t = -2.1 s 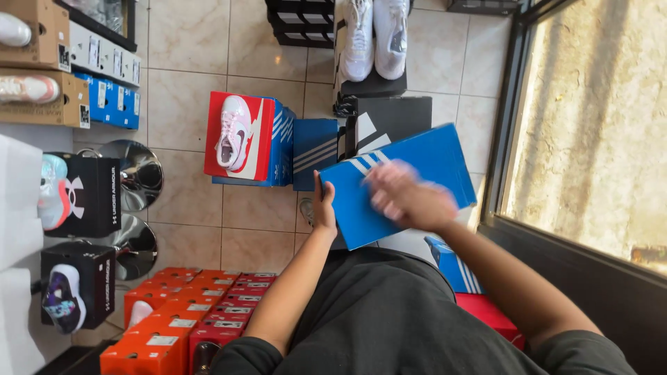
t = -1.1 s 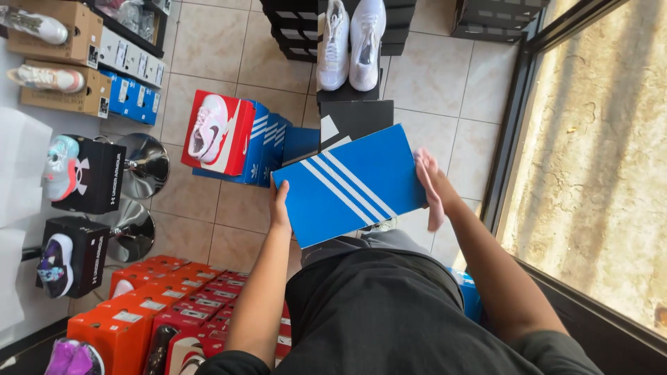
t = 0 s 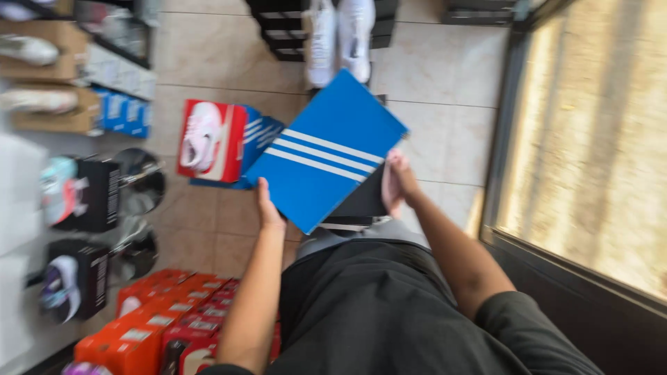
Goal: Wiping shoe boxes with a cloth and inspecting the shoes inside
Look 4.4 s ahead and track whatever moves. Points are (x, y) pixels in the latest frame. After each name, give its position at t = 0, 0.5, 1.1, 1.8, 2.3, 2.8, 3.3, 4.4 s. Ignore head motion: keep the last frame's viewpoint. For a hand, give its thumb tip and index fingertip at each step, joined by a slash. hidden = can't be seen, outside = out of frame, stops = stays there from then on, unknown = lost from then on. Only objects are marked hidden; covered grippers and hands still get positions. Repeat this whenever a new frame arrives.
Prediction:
blue Adidas shoe box: (325, 153) (345, 147) (339, 143) (343, 155) (339, 166) (353, 157) stops
pink cloth: (392, 182) (400, 175) (365, 227) (397, 208) (384, 225) (413, 194) (424, 190) (441, 213)
left hand: (264, 167)/(267, 168) (281, 171)/(274, 165) (319, 134)/(305, 105) (310, 116)/(280, 90) (288, 123)/(278, 122) (355, 132)/(351, 98) (358, 135)/(355, 101) (293, 69)/(311, 60)
right hand: (392, 158)/(393, 158) (413, 157)/(419, 153) (375, 204)/(376, 199) (402, 195)/(403, 196) (401, 207)/(394, 207) (413, 189)/(414, 181) (421, 182)/(428, 174) (483, 201)/(461, 186)

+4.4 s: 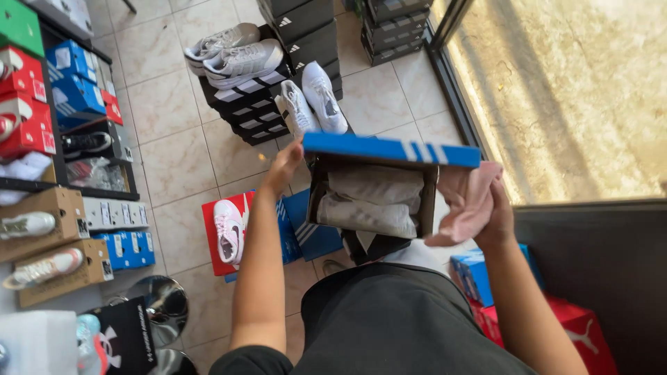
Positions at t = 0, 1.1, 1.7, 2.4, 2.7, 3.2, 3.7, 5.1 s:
blue Adidas shoe box: (377, 187) (385, 162) (384, 165) (383, 167) (374, 198) (393, 201) (476, 217) (528, 307)
pink cloth: (466, 203) (346, 123) (348, 128) (409, 210) (469, 255) (437, 267) (470, 283) (503, 353)
left hand: (303, 142)/(308, 132) (313, 113)/(316, 108) (310, 117)/(316, 114) (300, 135)/(310, 123) (295, 182)/(311, 181) (343, 211)/(318, 170) (426, 237)/(388, 191) (500, 290)/(500, 261)
right hand: (494, 178)/(468, 175) (338, 144)/(332, 115) (352, 147)/(339, 120) (414, 182)/(407, 184) (471, 217)/(457, 225) (446, 229)/(430, 253) (496, 249)/(489, 273) (514, 334)/(520, 327)

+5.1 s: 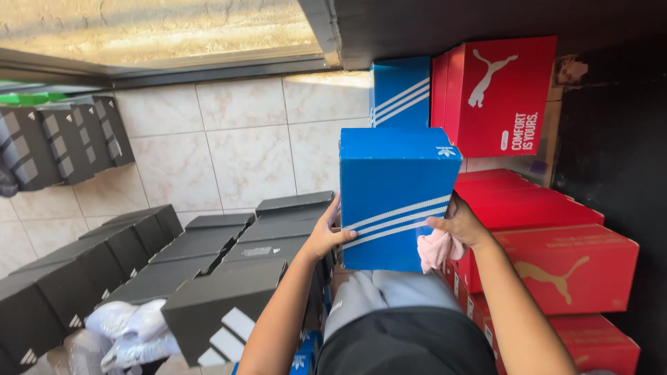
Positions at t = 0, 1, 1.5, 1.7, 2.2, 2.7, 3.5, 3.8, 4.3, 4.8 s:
blue Adidas shoe box: (396, 200) (405, 102) (407, 92) (406, 100) stops
blue Adidas shoe box: (277, 313) (277, 313) (277, 313) (277, 313) (277, 313) (277, 313) (277, 313) (277, 313) (306, 297) (318, 293)
pink cloth: (439, 247) (398, 181) (401, 161) (401, 174) (388, 193) (273, 264) outside (297, 326) (290, 284) (283, 289)
left hand: (362, 234)/(342, 187) (387, 109)/(374, 107) (383, 111)/(373, 108) (381, 114)/(370, 110) (356, 181)/(349, 171) (253, 341)/(246, 348) (330, 307)/(334, 300) (342, 274)/(347, 271) (317, 285)/(332, 269) (327, 279)/(333, 271)
right hand: (423, 223)/(426, 192) (414, 163)/(412, 164) (419, 139)/(413, 153) (412, 155)/(410, 159) (376, 172)/(373, 172) (243, 253)/(242, 243) outside (281, 339)/(283, 324) (295, 298)/(280, 286) (303, 295)/(290, 282)

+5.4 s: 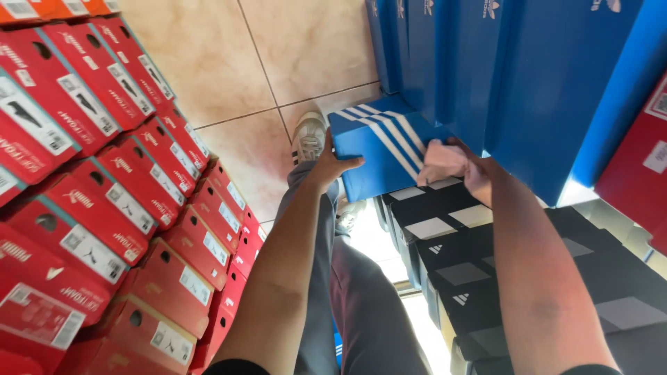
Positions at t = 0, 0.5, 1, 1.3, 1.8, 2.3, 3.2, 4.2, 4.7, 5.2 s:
blue Adidas shoe box: (384, 146) (314, 181) outside outside outside outside outside outside outside outside
pink cloth: (450, 167) (386, 200) outside outside outside outside outside outside outside outside
left hand: (370, 160)/(329, 127) (277, 190)/(227, 146) outside outside outside outside outside outside outside outside
right hand: (438, 139)/(449, 144) (365, 183)/(394, 153) outside outside outside outside outside outside outside outside

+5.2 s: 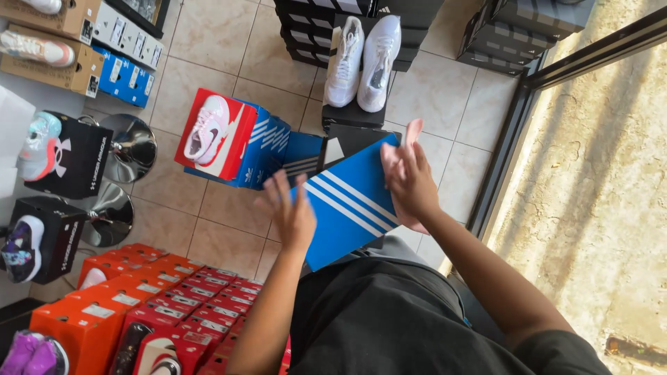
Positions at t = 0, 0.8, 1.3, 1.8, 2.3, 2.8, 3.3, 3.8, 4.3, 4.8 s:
blue Adidas shoe box: (349, 203) (353, 195) (354, 194) (347, 185) (342, 189) (340, 182) (344, 179) (354, 171) (357, 170) (340, 189)
pink cloth: (403, 172) (430, 215) (417, 202) (382, 235) (388, 223) (371, 232) (379, 198) (370, 240) (308, 235) (313, 222)
left hand: (307, 198)/(298, 175) (364, 176)/(352, 150) (343, 167)/(320, 157) (328, 165)/(309, 161) (330, 161)/(308, 157) (325, 161)/(306, 154) (326, 160)/(308, 151) (332, 158)/(316, 144) (332, 155)/(317, 142) (310, 227)/(323, 212)
right hand: (385, 177)/(391, 151) (428, 190)/(418, 193) (435, 172)/(433, 157) (389, 215)/(381, 209) (391, 209)/(390, 200) (368, 216)/(380, 206) (372, 184)/(390, 176) (368, 237)/(380, 238) (318, 233)/(329, 237) (319, 229)/(309, 215)

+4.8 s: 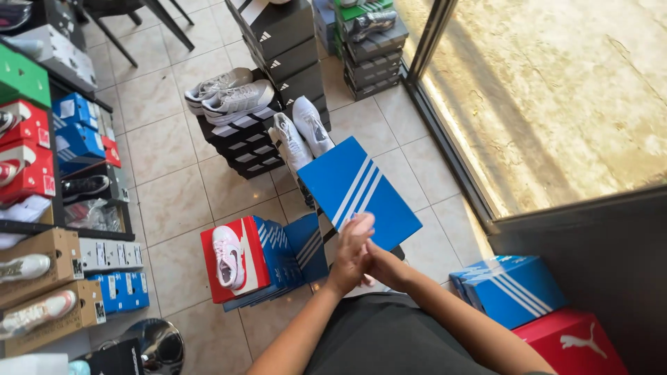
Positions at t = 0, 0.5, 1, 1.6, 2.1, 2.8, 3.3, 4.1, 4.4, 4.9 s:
blue Adidas shoe box: (360, 196) (357, 194) (354, 199) (364, 184) (399, 175) (394, 182) (393, 181) (366, 184) (350, 195) (359, 212)
pink cloth: (360, 237) (374, 258) (356, 262) (371, 184) (383, 152) (426, 173) (431, 171) (338, 254) (304, 281) (330, 289)
left hand: (361, 237)/(361, 221) (341, 235)/(330, 228) (330, 231)/(326, 222) (371, 179)/(356, 160) (385, 135)/(377, 122) (463, 178)/(455, 156) (466, 172)/(459, 150) (320, 235)/(332, 234) (310, 244)/(302, 239) (342, 267)/(343, 269)
right hand: (367, 240)/(352, 241) (367, 222)/(372, 181) (358, 225)/(370, 186) (446, 185)/(406, 168) (468, 200)/(452, 160) (477, 198)/(455, 172) (481, 196)/(458, 169) (396, 233)/(401, 178) (364, 228)/(365, 208) (368, 217)/(388, 216)

